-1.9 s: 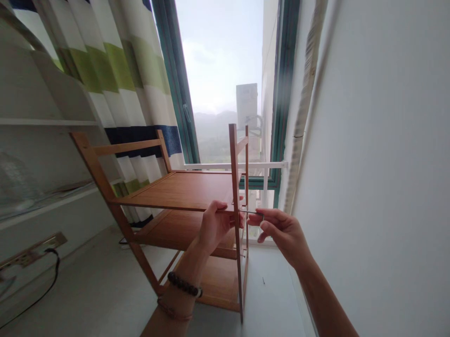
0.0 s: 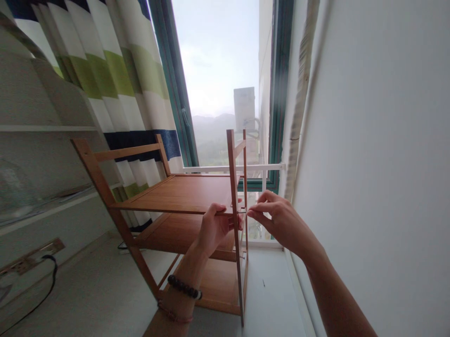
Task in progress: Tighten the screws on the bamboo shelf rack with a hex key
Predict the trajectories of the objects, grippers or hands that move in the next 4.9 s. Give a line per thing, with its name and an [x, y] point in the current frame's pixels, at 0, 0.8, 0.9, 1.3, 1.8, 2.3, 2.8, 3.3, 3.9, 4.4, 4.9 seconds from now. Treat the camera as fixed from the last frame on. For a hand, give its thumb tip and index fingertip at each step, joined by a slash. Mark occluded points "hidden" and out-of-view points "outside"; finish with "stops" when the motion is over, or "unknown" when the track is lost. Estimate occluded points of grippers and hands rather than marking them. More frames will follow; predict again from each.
L-shaped metal hex key: [252, 213] [254, 204] [251, 206] [253, 205] [252, 205] [247, 202] [250, 201] [249, 200] [249, 201] [248, 206] [247, 213]
left hand: [227, 206]/[244, 201] [227, 205]/[244, 201] [226, 205]/[243, 200] [227, 204]/[247, 206] [228, 204]/[244, 216] [228, 204]/[244, 216] [229, 204]/[245, 216] [228, 204]/[244, 215] [228, 204]/[243, 214] [228, 205]/[243, 216] [229, 205]/[246, 213]
right hand: [251, 212]/[248, 219] [254, 205]/[251, 209] [255, 202]/[250, 207] [255, 198]/[255, 208] [254, 198]/[251, 209] [248, 205]/[247, 213] [250, 204]/[250, 213] [249, 205]/[249, 212] [250, 205]/[247, 211] [250, 208]/[243, 209] [253, 218]/[239, 212]

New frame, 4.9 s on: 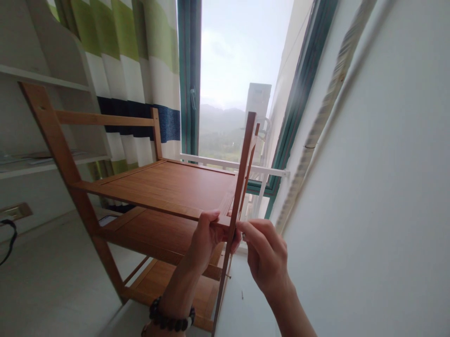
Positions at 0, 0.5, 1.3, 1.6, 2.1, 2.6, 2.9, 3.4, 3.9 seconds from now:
L-shaped metal hex key: [244, 229] [247, 220] [247, 211] [245, 229] [242, 247] [243, 245] [243, 239] [247, 222] [245, 237]
left hand: [222, 212]/[242, 227] [222, 210]/[240, 239] [222, 212]/[240, 237] [220, 211]/[240, 235] [221, 212]/[246, 232] [222, 212]/[243, 232] [221, 212]/[239, 233] [221, 211]/[241, 236] [221, 211]/[241, 239]
right hand: [250, 237]/[235, 227] [251, 229]/[242, 220] [247, 220]/[249, 198] [243, 223]/[244, 239] [245, 224]/[236, 263] [248, 248]/[244, 230] [245, 241]/[236, 230] [253, 217]/[241, 209] [249, 246]/[251, 237]

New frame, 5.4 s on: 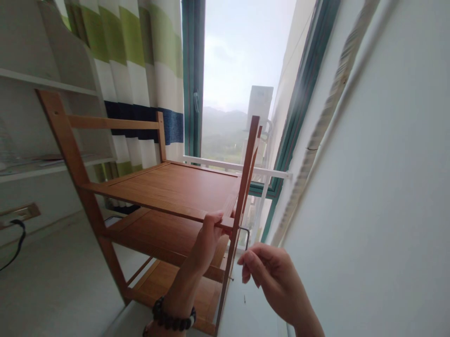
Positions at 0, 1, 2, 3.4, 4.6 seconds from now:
L-shaped metal hex key: [247, 241] [247, 240] [247, 233] [250, 225] [248, 244]
right hand: [246, 256]/[240, 271] [256, 251]/[242, 249] [261, 246]/[239, 243] [260, 228]/[246, 218] [253, 254]/[233, 251]

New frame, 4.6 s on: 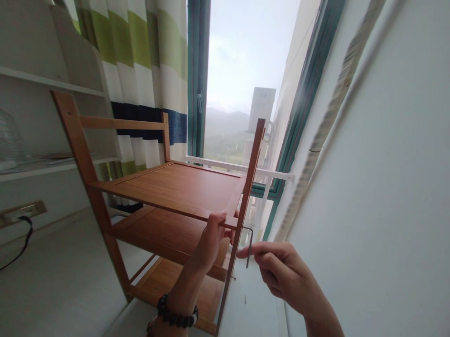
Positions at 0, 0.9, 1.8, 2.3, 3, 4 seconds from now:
L-shaped metal hex key: [250, 244] [250, 241] [250, 238] [252, 225] [253, 225] [254, 220]
right hand: [255, 254]/[236, 250] [257, 247]/[239, 242] [258, 248]/[241, 238] [262, 234]/[248, 219] [264, 244]/[243, 230] [265, 230]/[253, 211]

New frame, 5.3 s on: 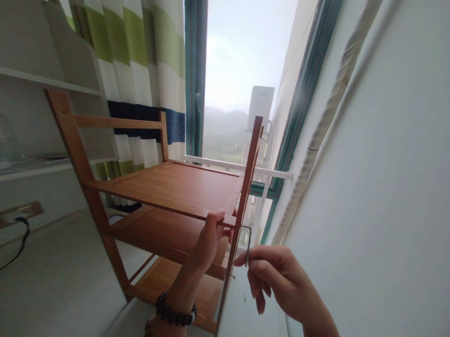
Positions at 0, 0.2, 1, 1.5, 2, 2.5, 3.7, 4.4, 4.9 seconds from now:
L-shaped metal hex key: [250, 242] [251, 230] [254, 221] [246, 240] [247, 235] [251, 216] [246, 239] [243, 239] [243, 242]
left hand: [224, 210]/[241, 214] [224, 210]/[241, 213] [224, 209]/[235, 216] [225, 212]/[230, 222] [221, 211]/[234, 223] [223, 211]/[236, 224] [222, 211]/[236, 218] [222, 211]/[235, 220] [222, 212]/[237, 228]
right hand: [252, 257]/[235, 262] [259, 242]/[239, 232] [262, 230]/[244, 212] [251, 255]/[237, 263] [250, 252]/[235, 226] [265, 231]/[254, 208] [243, 253]/[240, 271] [230, 268]/[228, 254] [229, 268]/[228, 269]

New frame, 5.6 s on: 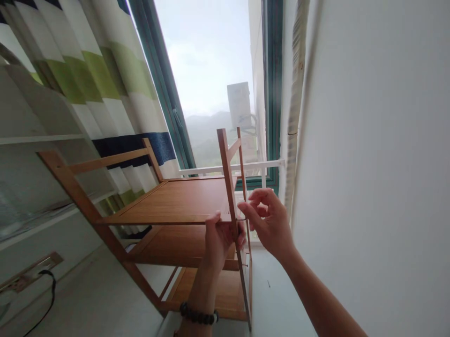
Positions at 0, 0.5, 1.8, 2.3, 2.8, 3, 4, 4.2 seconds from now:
L-shaped metal hex key: [245, 215] [245, 233] [245, 214] [245, 220] [248, 236] [245, 225] [248, 232] [244, 231]
left hand: [222, 212]/[240, 228] [217, 213]/[223, 223] [216, 214]/[227, 226] stops
right hand: [241, 209]/[250, 206] [251, 247]/[244, 256] [253, 220]/[241, 210] [251, 228]/[234, 218] [254, 244]/[238, 251] [251, 235]/[232, 227] [254, 239]/[241, 246] [252, 243]/[233, 244]

